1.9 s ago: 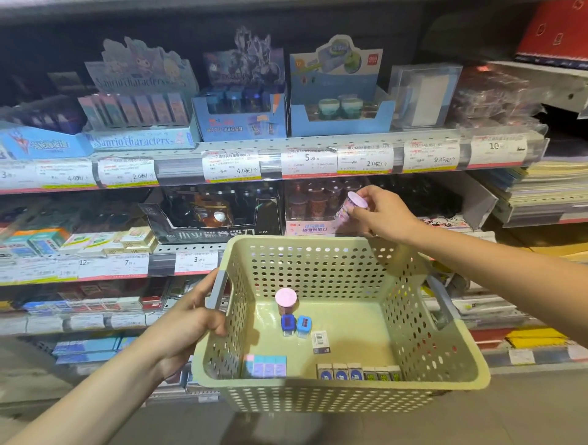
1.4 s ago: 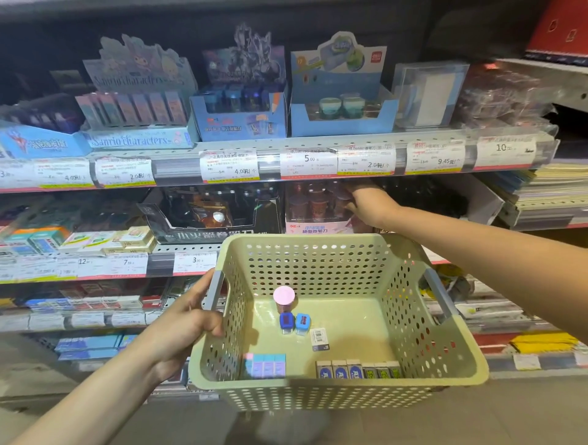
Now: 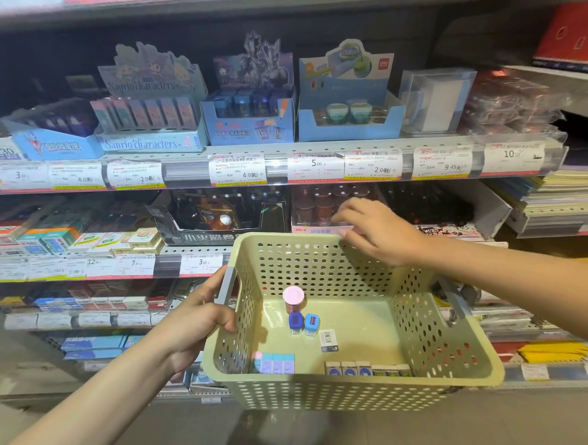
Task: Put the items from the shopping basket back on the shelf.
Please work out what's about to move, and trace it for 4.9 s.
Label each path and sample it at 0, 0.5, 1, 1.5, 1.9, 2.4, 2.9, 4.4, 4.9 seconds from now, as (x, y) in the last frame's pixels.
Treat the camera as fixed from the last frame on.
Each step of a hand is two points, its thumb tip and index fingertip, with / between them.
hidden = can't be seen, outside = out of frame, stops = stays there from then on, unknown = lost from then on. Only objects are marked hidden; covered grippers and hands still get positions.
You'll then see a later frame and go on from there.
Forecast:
green perforated plastic basket: (345, 321) (351, 328) (356, 325) (351, 321) (342, 322) (339, 323) (338, 320) (337, 315) (338, 307)
pink cup-shaped eraser: (294, 299) (295, 307) (303, 285) (314, 256) (357, 209) (377, 201) (370, 200) (365, 207) (365, 207)
dark blue pencil sharpener: (296, 323) (300, 328) (301, 326) (299, 323) (293, 324) (292, 325) (291, 324) (285, 319) (285, 304)
light blue pencil sharpener: (311, 324) (316, 329) (318, 329) (316, 325) (309, 326) (308, 326) (308, 324) (301, 321) (300, 318)
slim purple and blue eraser: (289, 364) (292, 371) (294, 370) (292, 366) (286, 366) (285, 367) (286, 366) (279, 361) (276, 350)
slim purple and blue eraser: (278, 364) (281, 371) (282, 371) (280, 365) (274, 365) (274, 367) (274, 367) (267, 361) (265, 350)
slim purple and blue eraser: (267, 363) (269, 370) (270, 370) (269, 365) (263, 366) (262, 368) (263, 367) (256, 362) (253, 350)
left hand: (230, 334)/(260, 272) (232, 339)/(260, 272) (232, 338)/(265, 275) (229, 333)/(260, 272) (223, 335)/(256, 270) (221, 337)/(252, 272) (221, 338)/(251, 272) (219, 330)/(249, 268) (214, 315)/(246, 252)
right hand: (339, 234)/(332, 225) (297, 299)/(287, 291) (299, 297)/(298, 292) (317, 260)/(311, 239) (360, 208)/(366, 192) (377, 202)/(379, 193) (371, 207)/(365, 187) (309, 282)/(305, 282) (282, 315)/(282, 290)

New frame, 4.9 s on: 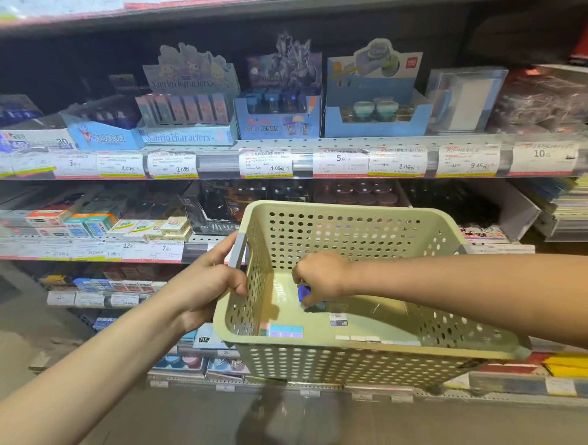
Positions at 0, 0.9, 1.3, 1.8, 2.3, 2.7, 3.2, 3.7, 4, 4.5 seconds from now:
green perforated plastic basket: (358, 295) (354, 269) (342, 253) (331, 248) stops
dark blue pencil sharpener: (304, 294) (291, 219) (282, 114) (279, 80) (272, 88) (268, 88) (267, 90) (264, 87) (267, 84) (265, 90)
light blue pencil sharpener: (321, 304) (314, 272) (302, 259) (294, 253) stops
slim purple and blue eraser: (298, 332) hidden hidden hidden (271, 279) stops
slim purple and blue eraser: (287, 331) hidden hidden hidden (259, 279) stops
slim purple and blue eraser: (276, 330) hidden hidden hidden (248, 278) stops
left hand: (241, 296)/(272, 240) (217, 259)/(256, 206) (208, 248)/(243, 194) (203, 248)/(234, 192) (206, 245)/(235, 191) (198, 246)/(235, 189) stops
right hand: (301, 304)/(302, 281) (288, 219)/(288, 217) (282, 117)/(278, 114) (280, 87)/(279, 76) (274, 95)/(274, 86) (272, 95)/(270, 86) (274, 97)/(270, 89) (260, 99)/(262, 88) (261, 101)/(276, 89) (269, 99)/(266, 95)

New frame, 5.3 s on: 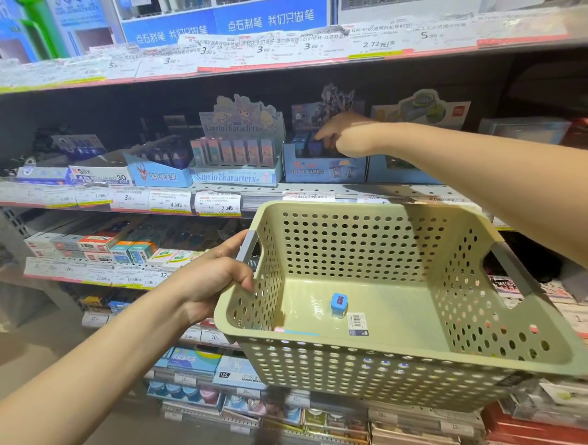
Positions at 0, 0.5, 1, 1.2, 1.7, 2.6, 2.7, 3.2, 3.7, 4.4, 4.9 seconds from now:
green perforated plastic basket: (379, 305) (381, 305) (384, 307) (386, 308) (382, 308) (373, 307) (373, 307) (375, 308) (380, 315) (389, 321) (349, 326)
light blue pencil sharpener: (339, 305) (339, 306) (339, 308) (339, 309) (326, 198) (333, 145) stops
slim purple and blue eraser: (314, 335) hidden hidden hidden hidden (309, 344) (309, 343) (311, 345) (316, 355) (326, 367) (281, 367)
slim purple and blue eraser: (302, 334) hidden hidden hidden hidden (296, 343) (297, 342) (298, 345) (304, 354) (313, 368) (268, 366)
slim purple and blue eraser: (290, 332) hidden hidden hidden hidden (285, 342) (285, 342) (286, 344) (292, 354) (301, 369) (255, 366)
left hand: (246, 292)/(281, 238) (245, 294)/(281, 241) (244, 300)/(282, 244) (245, 301)/(283, 245) (241, 302)/(277, 245) (234, 304)/(271, 245) (235, 304)/(269, 245) (235, 306)/(269, 247) (245, 313)/(273, 252) (244, 335)/(274, 264) (210, 328)/(240, 262)
right hand: (342, 139)/(316, 134) (333, 221)/(328, 234) (348, 306)/(323, 303) (343, 300)/(332, 302) (322, 191)/(312, 191) (332, 145)/(331, 138) (332, 146)/(332, 139) (341, 143)/(346, 154) (340, 148)/(332, 127) (323, 310)/(322, 314) (303, 348)/(299, 341)

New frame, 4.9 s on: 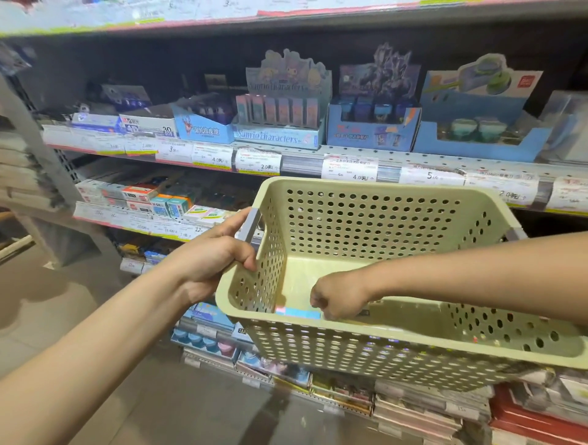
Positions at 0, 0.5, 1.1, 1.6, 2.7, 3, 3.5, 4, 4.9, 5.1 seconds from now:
green perforated plastic basket: (386, 286) (303, 284) (283, 272) (267, 249) (232, 233) (229, 233) (227, 231) (232, 234) stops
slim purple and blue eraser: (315, 316) (237, 301) (243, 292) (240, 218) (263, 101) (258, 101) (256, 102) (255, 102) (256, 111) (254, 110)
slim purple and blue eraser: (303, 314) (223, 295) (208, 283) (200, 268) (174, 248) (172, 246) (170, 245) (174, 247) stops
slim purple and blue eraser: (291, 312) (214, 292) (200, 280) (192, 265) (167, 245) (165, 243) (163, 242) (166, 244) stops
left hand: (252, 272)/(283, 217) (184, 248)/(227, 203) (175, 240)/(216, 197) (166, 228)/(200, 185) (149, 211)/(184, 172) (149, 212)/(183, 171) (143, 213)/(184, 171) stops
right hand: (331, 307)/(326, 302) (277, 300)/(270, 307) (243, 298)/(245, 291) (237, 199)/(234, 193) (265, 83)/(265, 77) (259, 83)/(260, 78) (255, 84)/(257, 79) (253, 84)/(256, 78) (263, 100)/(260, 100) (270, 103)/(255, 93)

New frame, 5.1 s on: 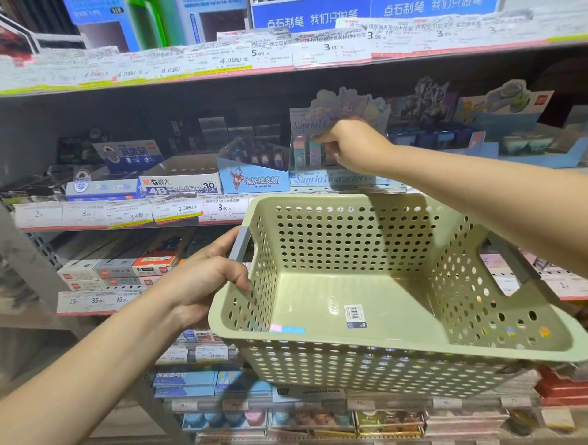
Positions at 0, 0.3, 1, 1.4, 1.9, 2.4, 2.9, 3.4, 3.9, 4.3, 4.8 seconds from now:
slim purple and blue eraser: (300, 330) (300, 332) (301, 337) (303, 335) (312, 313) (333, 179) (335, 140) (330, 142) (331, 150) stops
left hand: (242, 290)/(277, 230) (244, 293)/(280, 233) (252, 299)/(286, 239) (253, 297)/(285, 237) (252, 293)/(286, 236) (250, 289)/(283, 231) (249, 289)/(282, 230) (249, 288)/(283, 229) (250, 289)/(284, 231) (250, 289)/(284, 229) (248, 288)/(281, 227)
right hand: (340, 142)/(313, 134) (326, 150)/(312, 135) (309, 335)/(304, 326) (306, 337)/(309, 332) (309, 299)/(310, 288) (335, 160)/(327, 152) (342, 125)/(333, 115) (335, 128)/(324, 115) (334, 141)/(331, 135) (333, 142)/(330, 135) (342, 141)/(335, 140)

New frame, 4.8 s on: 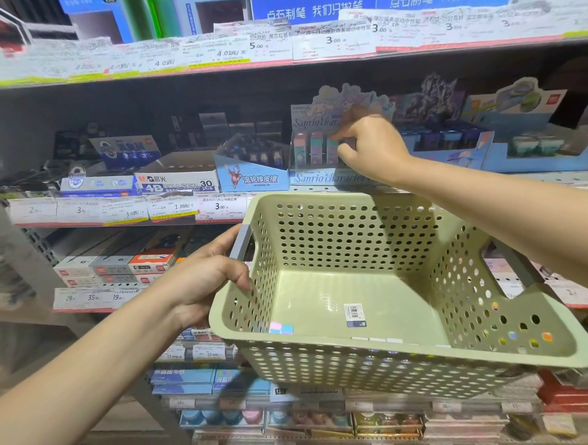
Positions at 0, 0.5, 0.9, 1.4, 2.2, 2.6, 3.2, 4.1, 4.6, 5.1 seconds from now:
slim purple and blue eraser: (288, 329) (287, 331) (287, 331) (292, 330) (320, 250) (346, 161) (352, 140) (350, 149) stops
right hand: (345, 139)/(337, 138) (312, 225)/(307, 229) (309, 318)/(314, 324) (296, 335)/(301, 330) (323, 233)/(315, 223) (352, 150)/(345, 134) (360, 129)/(353, 116) (380, 139)/(351, 125) (324, 230)/(316, 244) (304, 319)/(302, 326)

